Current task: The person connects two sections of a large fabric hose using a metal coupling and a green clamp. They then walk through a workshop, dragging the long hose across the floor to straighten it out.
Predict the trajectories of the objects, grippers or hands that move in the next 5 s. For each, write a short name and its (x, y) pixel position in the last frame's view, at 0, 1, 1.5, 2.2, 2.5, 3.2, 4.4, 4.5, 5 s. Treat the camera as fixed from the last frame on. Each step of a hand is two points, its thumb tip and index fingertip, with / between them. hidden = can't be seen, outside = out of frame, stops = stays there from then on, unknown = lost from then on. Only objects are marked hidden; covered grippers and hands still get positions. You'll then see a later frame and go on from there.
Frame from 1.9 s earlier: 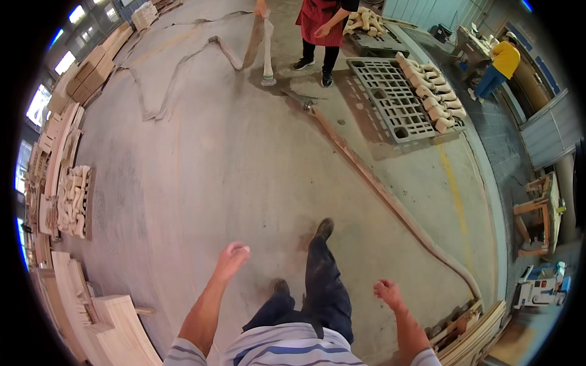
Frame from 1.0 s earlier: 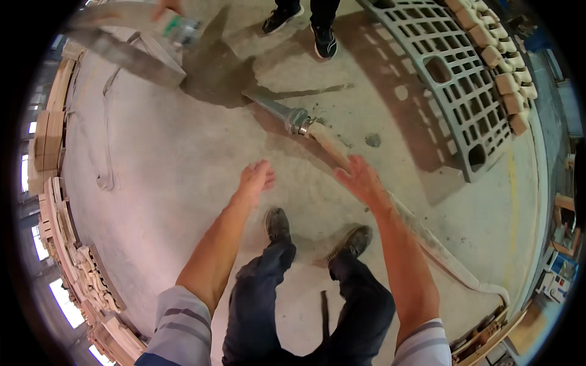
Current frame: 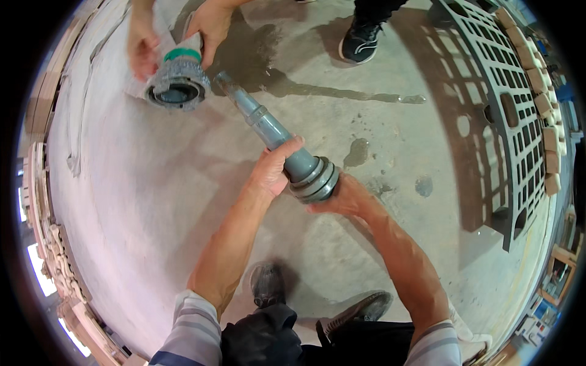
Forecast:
grey metal hose nozzle: (270, 131) (259, 157) (208, 182) (175, 232) stops
fabric hose with plain metal coupling: (353, 209) (372, 239) (370, 242) (387, 248) (398, 258) (401, 258) (408, 252) stops
white fabric hose with green-banded coupling: (179, 59) (179, 59) (179, 59) (179, 59) (179, 59) (249, 106) (247, 96) (249, 95) (253, 100)
left hand: (299, 140)/(296, 137) (285, 165)/(282, 168) (214, 169)/(222, 172) (202, 186)/(199, 177) (258, 146)/(283, 143) (303, 173)/(300, 162) (284, 156)/(298, 155) (283, 154)/(297, 153) (293, 157)/(302, 156)
right hand: (318, 209)/(323, 175) (293, 234)/(315, 203) (299, 242)/(309, 208) (307, 225)/(320, 191) (315, 231)/(328, 194) (318, 231)/(332, 198) (329, 235)/(341, 199) stops

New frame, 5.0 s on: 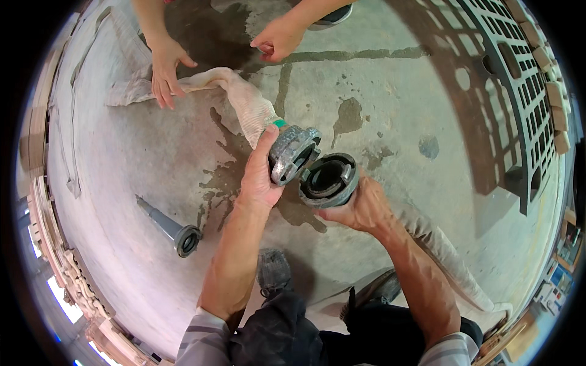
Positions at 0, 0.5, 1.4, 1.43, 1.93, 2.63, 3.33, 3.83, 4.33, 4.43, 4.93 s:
fabric hose with plain metal coupling: (419, 225) (430, 234) (393, 227) (392, 225) (391, 223) (432, 234) (425, 228) (439, 239) (411, 222) stops
white fabric hose with green-banded coupling: (220, 77) (225, 91) (226, 104) (225, 102) (219, 97) (221, 82) (232, 85) (240, 85) (227, 84) (232, 81) (247, 90)
left hand: (270, 128)/(283, 126) (272, 118)/(283, 119) (264, 130)/(284, 124) (264, 130)/(285, 124) (260, 129)/(284, 121) (275, 121)/(284, 117) (293, 134)/(281, 121) (311, 146)/(293, 128) (308, 152)/(298, 142) (308, 150)/(299, 142) (316, 152)/(309, 147)
right hand: (323, 211)/(338, 170) (326, 202)/(351, 172) (339, 204)/(345, 182) (340, 204)/(345, 182) (344, 205)/(349, 176) (337, 198)/(354, 158) (327, 192)/(348, 164) (327, 198)/(343, 169) (315, 198)/(336, 159) (313, 200)/(335, 162) (313, 205)/(341, 176)

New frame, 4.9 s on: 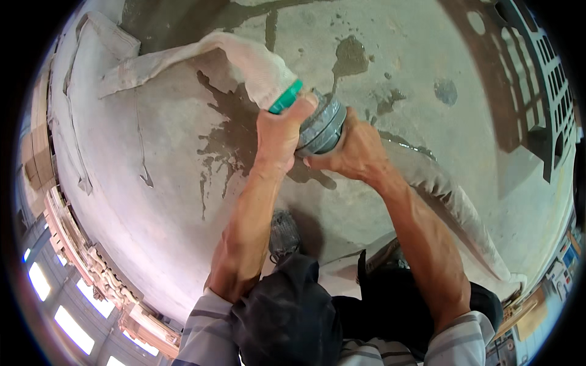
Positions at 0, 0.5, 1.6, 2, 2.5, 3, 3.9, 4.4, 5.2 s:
white fabric hose with green-banded coupling: (220, 42) (199, 56) (211, 60) (206, 61) (199, 65) (202, 64) (188, 61) (206, 63) (146, 75)
left hand: (311, 98)/(304, 94) (299, 106)/(291, 105) (307, 96)/(300, 96) (310, 96)/(301, 100) (303, 109)/(294, 112) (301, 116)/(294, 113) (303, 113)/(294, 112) (305, 116)/(294, 119) (304, 119)/(297, 124)
right hand: (316, 158)/(346, 124) (311, 154)/(328, 124) (310, 155)/(336, 127) (309, 156)/(331, 131) (310, 158)/(327, 130) (307, 164)/(327, 135) (310, 166)/(329, 133) (310, 169)/(330, 140) (309, 174)/(334, 138)

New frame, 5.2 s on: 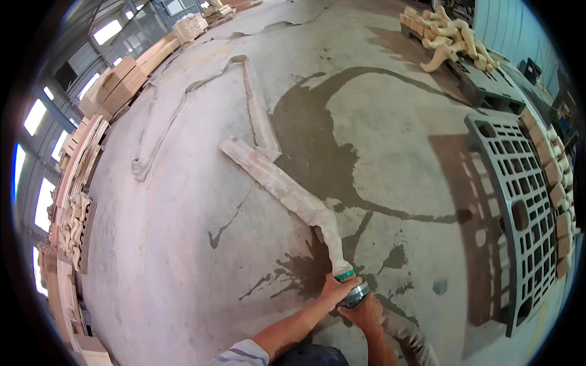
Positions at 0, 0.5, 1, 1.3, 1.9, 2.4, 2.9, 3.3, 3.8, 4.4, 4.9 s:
fabric hose with plain metal coupling: (407, 336) (415, 343) (407, 342) (406, 339) outside stops
white fabric hose with green-banded coupling: (270, 176) (289, 189) (298, 203) (293, 201) (260, 130) (260, 130) (260, 130) (260, 130) (260, 130) (264, 163) (248, 156)
left hand: (359, 280)/(353, 281) (351, 269)/(346, 270) (345, 265)/(344, 265) (347, 266)/(344, 267) (200, 331)/(195, 322) (102, 327)/(108, 326) (64, 249)/(69, 253) (94, 177)/(98, 177) (183, 125)/(192, 120) (237, 154)/(251, 147) (216, 179)/(221, 175)
right hand: (342, 311)/(366, 297) (345, 308)/(368, 299) (340, 305)/(363, 295) (347, 299)/(369, 288) (440, 341)/(445, 333) unknown

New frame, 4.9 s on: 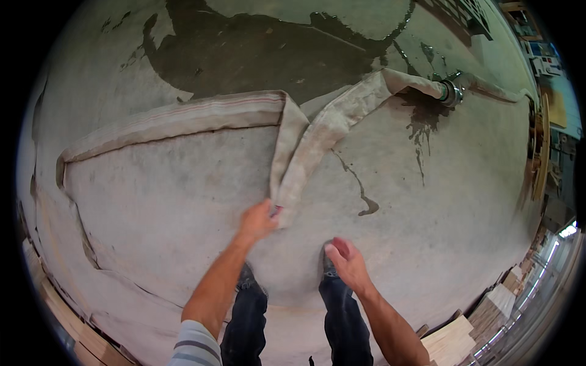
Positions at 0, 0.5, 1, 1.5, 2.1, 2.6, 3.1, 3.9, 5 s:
white fabric hose with green-banded coupling: (288, 151) (311, 189) (312, 183) (325, 179) (223, 323) (217, 287) (239, 290) (223, 302) outside
left hand: (278, 217)/(268, 210) (277, 178)/(276, 149) (246, 156)/(256, 142) (272, 141)/(276, 137) (354, 326)/(352, 323) (400, 328)/(397, 325) outside (226, 338)/(221, 334) outside
right hand: (331, 249)/(337, 242) (337, 234)/(336, 236) (352, 239)/(348, 240) (372, 246)/(366, 247) (305, 331)/(304, 300) (356, 324)/(359, 308) (392, 334)/(395, 332) (380, 326)/(382, 317) outside

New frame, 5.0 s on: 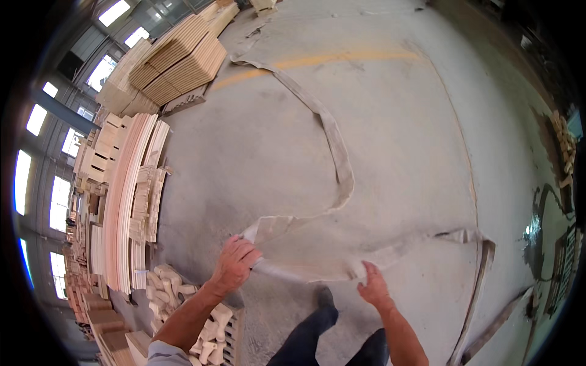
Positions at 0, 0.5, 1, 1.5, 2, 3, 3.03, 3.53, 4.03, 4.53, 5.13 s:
white fabric hose with green-banded coupling: (307, 273) (271, 185) (245, 182) (177, 205) (197, 186) (219, 169) (218, 170) (208, 163) (206, 165) (200, 148) (210, 130)
left hand: (250, 263)/(258, 255) (188, 146)/(201, 140) (245, 132)/(252, 134) (202, 179)/(202, 187) (221, 158)/(222, 163) (226, 164)/(225, 170) (227, 166)/(225, 172) (217, 151)/(218, 156) (210, 162)/(212, 164) (197, 155)/(199, 157) (213, 119)/(213, 122)
right hand: (363, 284)/(367, 264) (298, 210)/(299, 205) (238, 259)/(240, 261) (159, 238)/(160, 241) (174, 223)/(177, 227) (211, 171)/(211, 172) (209, 171)/(209, 173) (195, 173)/(194, 174) (190, 173)/(189, 181) (198, 142)/(200, 145) (191, 143)/(198, 144)

